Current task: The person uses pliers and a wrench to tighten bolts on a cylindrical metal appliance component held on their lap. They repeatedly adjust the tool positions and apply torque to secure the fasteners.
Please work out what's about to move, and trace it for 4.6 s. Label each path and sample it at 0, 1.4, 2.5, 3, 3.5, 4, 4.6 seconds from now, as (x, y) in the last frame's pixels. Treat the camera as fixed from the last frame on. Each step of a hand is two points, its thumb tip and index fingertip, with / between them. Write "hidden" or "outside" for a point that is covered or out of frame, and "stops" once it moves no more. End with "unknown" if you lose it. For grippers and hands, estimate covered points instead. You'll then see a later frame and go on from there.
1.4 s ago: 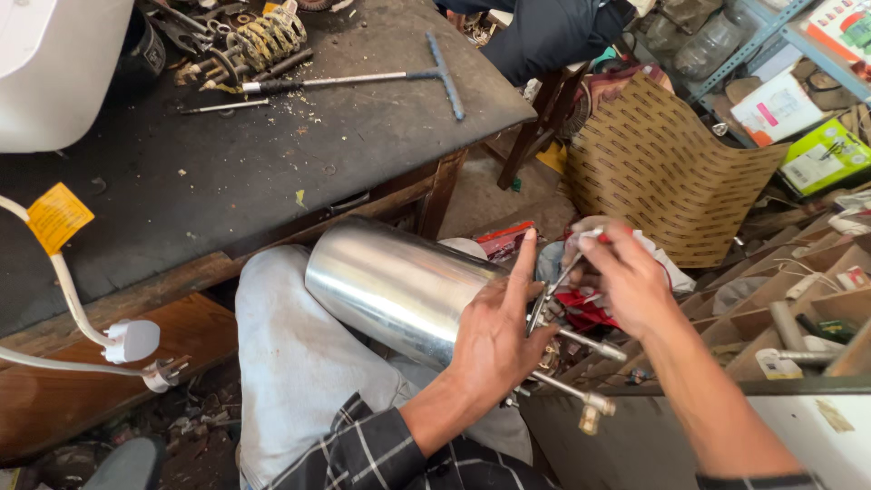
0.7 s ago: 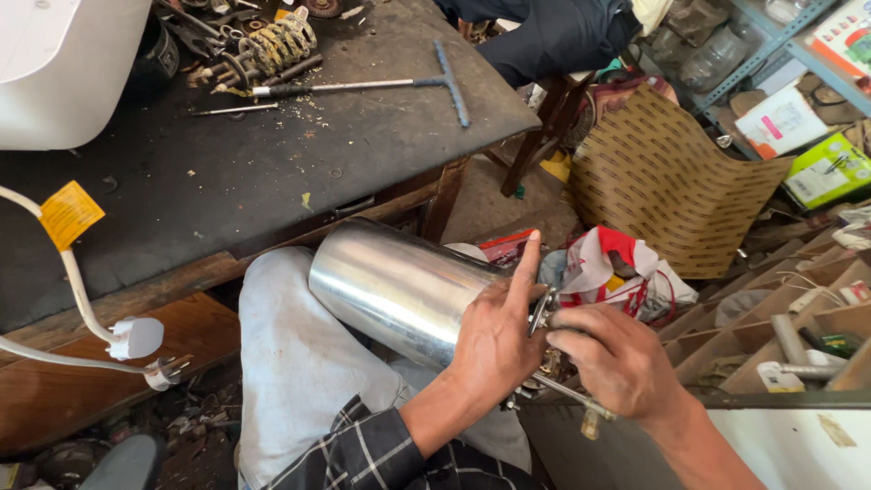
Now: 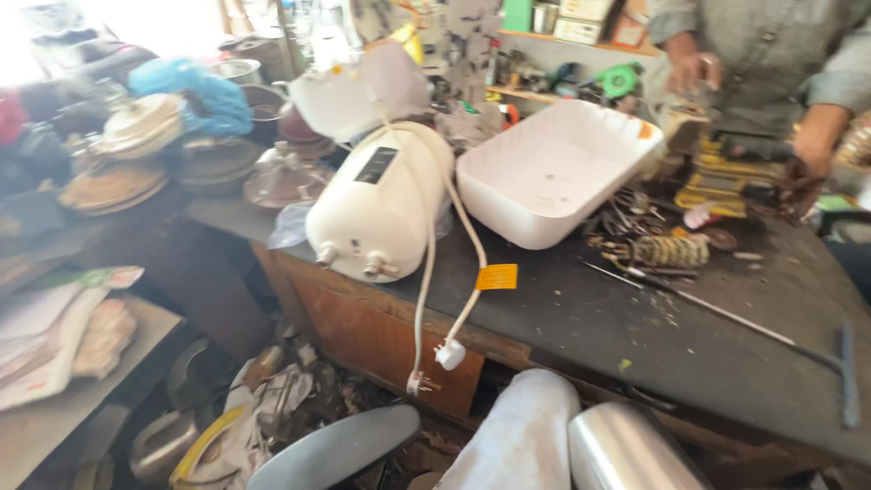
stainless steel cylindrical tank with bolted flange and pipes: (629, 456) (537, 393) (536, 384) (518, 365) (533, 377) (534, 373) (539, 393)
small silver wrench: hidden hidden hidden (727, 438) (739, 455) (736, 463) (730, 464)
left hand: (644, 438)/(645, 344) (672, 426)/(701, 376) (468, 130)/(461, 124) (462, 126)/(457, 106) (461, 125)/(450, 104) (465, 110)/(466, 106) (475, 165)/(510, 144)
right hand: (746, 401)/(748, 382) (626, 343)/(614, 324) (721, 457)/(729, 430) (741, 452)/(714, 435) (755, 466)/(725, 447) (746, 472)/(719, 457) (743, 482)/(718, 464)

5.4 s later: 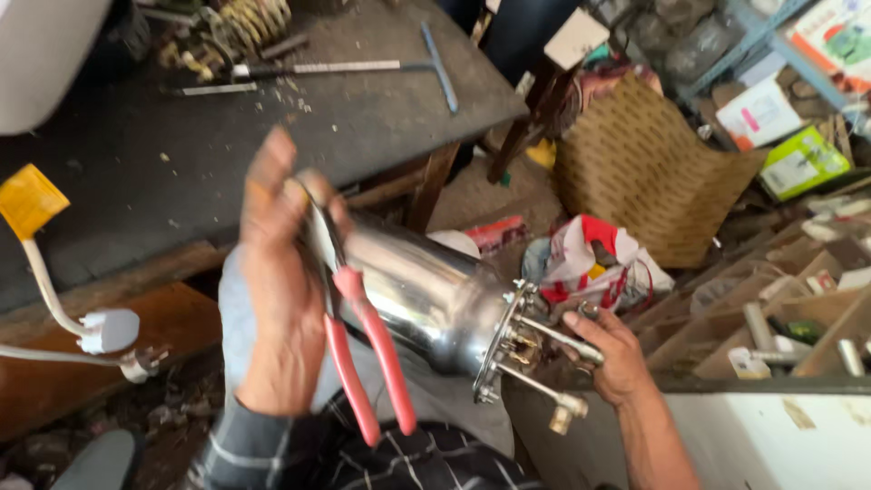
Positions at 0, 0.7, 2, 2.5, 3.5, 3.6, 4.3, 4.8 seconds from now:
stainless steel cylindrical tank with bolted flange and pipes: (415, 299) (444, 297) (357, 312) (357, 312) (357, 312) (357, 312) (357, 312) (350, 325)
pliers with pink-red handles: (348, 306) (333, 361) (394, 269) (412, 234) (457, 199) (460, 208) (429, 196) (400, 235)
small silver wrench: (585, 316) (591, 275) (565, 234) hidden hidden hidden hidden hidden
left hand: (294, 188)/(281, 142) (283, 265)/(289, 231) (360, 189)/(375, 172) (368, 195)/(380, 170) (510, 280)/(421, 97) (526, 281)/(422, 101) (457, 218)/(386, 99) (400, 233)/(420, 159)
right hand: (572, 316)/(564, 315) (586, 294)/(567, 279) (531, 264)/(524, 220) (374, 260)/(398, 230) (459, 245)/(442, 162) (450, 259)/(443, 165) (488, 343)/(507, 255) (483, 368)/(521, 301)

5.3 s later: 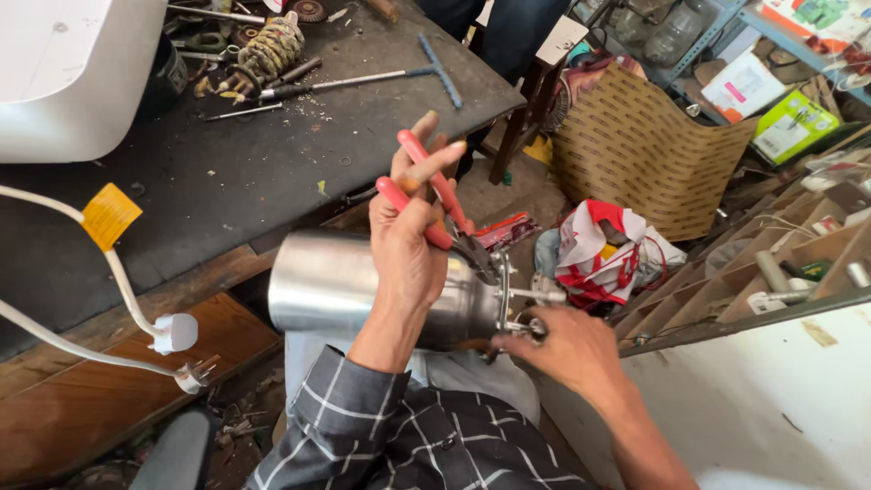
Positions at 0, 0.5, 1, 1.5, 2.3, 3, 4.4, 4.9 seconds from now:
stainless steel cylindrical tank with bolted flange and pipes: (384, 289) (384, 288) (389, 290) (391, 289) (403, 276) stops
pliers with pink-red handles: (441, 218) (479, 190) (504, 185) (522, 180) (529, 175) (527, 173) (527, 170) (533, 175)
small silver wrench: (533, 328) hidden hidden hidden (563, 282) (530, 312) (539, 275) (535, 263)
left hand: (436, 205)/(461, 153) (485, 209)/(522, 177) (513, 214)/(556, 174) (535, 211)/(574, 174) (542, 191)/(574, 157) (540, 189)/(569, 159) stops
right hand: (494, 344)/(525, 312) (484, 364)/(514, 319) (486, 364)/(514, 315) (487, 366)/(515, 319) (562, 277)/(568, 275) (517, 319)/(528, 301) (531, 277)/(540, 266) (532, 264)/(537, 253)

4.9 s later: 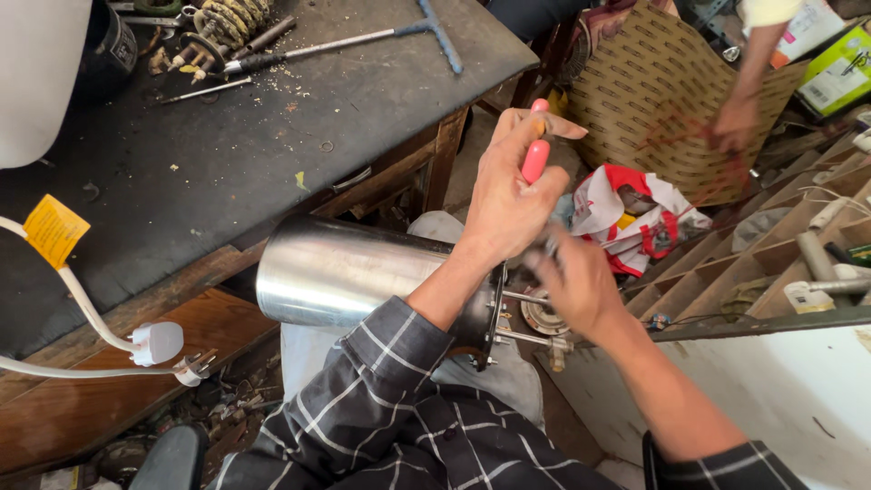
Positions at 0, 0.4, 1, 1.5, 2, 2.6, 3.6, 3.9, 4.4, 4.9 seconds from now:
pliers with pink-red handles: (533, 158) (526, 149) (517, 151) (541, 148) (545, 149) (541, 151) (545, 145) (539, 142) (535, 136) (459, 205)
small silver wrench: (538, 253) (539, 250) (551, 293) (518, 336) (542, 290) (522, 255) (523, 330) (529, 311) (547, 261) (542, 258)
left hand: (547, 174)/(574, 133) (542, 169)/(567, 131) (537, 162)/(560, 129) (558, 165)/(579, 134) (559, 168)/(580, 140) (555, 166)/(577, 140) (559, 158)/(578, 135) (556, 156)/(573, 131) (549, 156)/(574, 123) (471, 229)/(488, 119)
right hand: (534, 255)/(541, 241) (553, 227)/(542, 244) (551, 292)/(556, 283) (525, 342)/(518, 319) (524, 292)/(531, 282) (533, 228)/(516, 228) (522, 333)/(515, 309) (520, 313)/(522, 300) (535, 266)/(536, 261) (531, 263)/(531, 259)

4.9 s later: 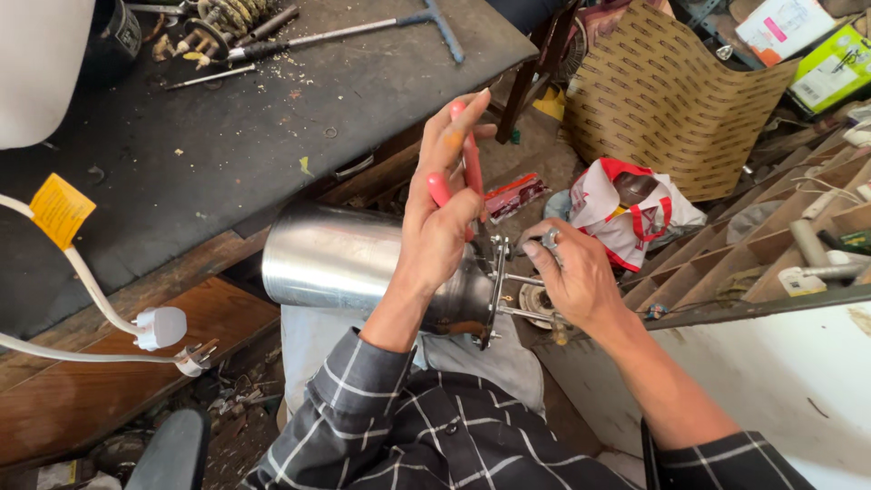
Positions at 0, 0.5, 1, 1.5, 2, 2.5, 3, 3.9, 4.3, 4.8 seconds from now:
stainless steel cylindrical tank with bolted flange and pipes: (378, 265) (384, 271) (390, 273) (398, 275) (395, 274) (392, 269) stops
pliers with pink-red handles: (460, 184) (477, 199) (507, 210) (525, 204) (535, 205) (527, 191) (530, 185) (533, 185) (543, 190) (542, 184)
small silver wrench: (539, 241) (539, 243) (557, 244) (535, 325) (549, 277) (559, 306) (539, 274) (537, 278) (571, 227) (538, 302)
left hand: (472, 207)/(487, 101) (488, 235)/(508, 118) (518, 235)/(554, 143) (533, 227)/(577, 177) (542, 228)/(587, 175) (534, 211)/(575, 162) (536, 207)/(580, 159) (544, 207)/(583, 153) (552, 211)/(591, 157) (552, 206)/(590, 156)
right hand: (529, 245)/(529, 242) (526, 246)/(526, 237) (546, 253)/(547, 245) (524, 330)/(530, 312) (539, 277)/(538, 268) (554, 302)/(554, 290) (534, 280)/(541, 269) (531, 292)/(535, 276) (566, 238)/(559, 237) (524, 307)/(530, 292)

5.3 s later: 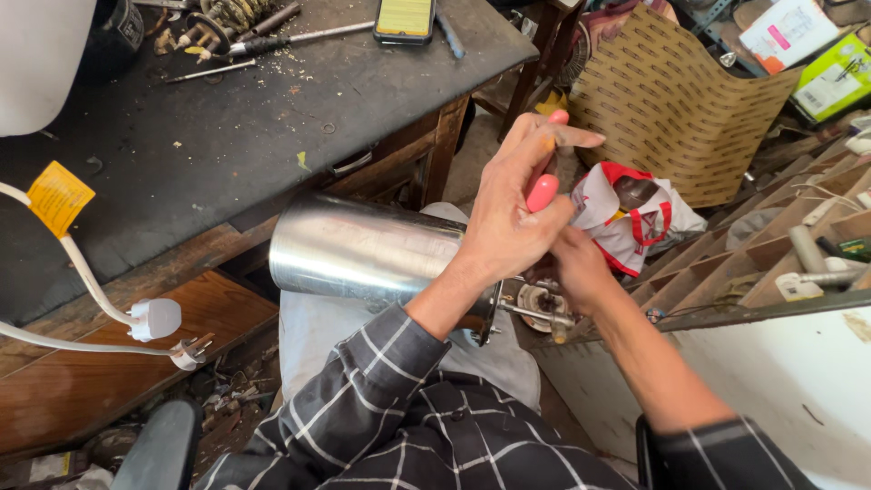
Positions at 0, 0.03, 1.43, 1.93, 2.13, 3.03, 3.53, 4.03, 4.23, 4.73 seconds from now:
stainless steel cylindrical tank with bolted flange and pipes: (384, 253) (383, 252) (384, 254) (381, 256) (380, 256) (378, 266) (391, 270) (405, 276) (409, 277) (403, 270)
pliers with pink-red handles: (544, 180) (544, 179) (543, 167) (541, 166) (544, 162) (458, 230) (497, 267) (506, 306) (503, 301) (484, 263)
small silver wrench: (572, 211) (571, 213) (547, 274) (525, 304) (548, 255) (528, 228) (537, 228) (549, 335) (536, 334) (532, 323)
left hand: (553, 199)/(589, 142) (555, 199)/(591, 143) (550, 187)/(589, 136) (553, 185)/(590, 131) (557, 183)/(591, 127) (469, 251)/(481, 135) (514, 295)/(545, 196) (522, 317)/(563, 247) (514, 320)/(551, 235) (484, 282)/(502, 201)
right hand: (537, 237)/(527, 238) (537, 234)/(525, 236) (541, 277)/(540, 267) (520, 308)/(518, 286) (528, 270)/(529, 261) (529, 212)/(525, 225) (543, 214)/(533, 215) (539, 341)/(542, 318) (533, 345)/(530, 316) (518, 329)/(524, 306)

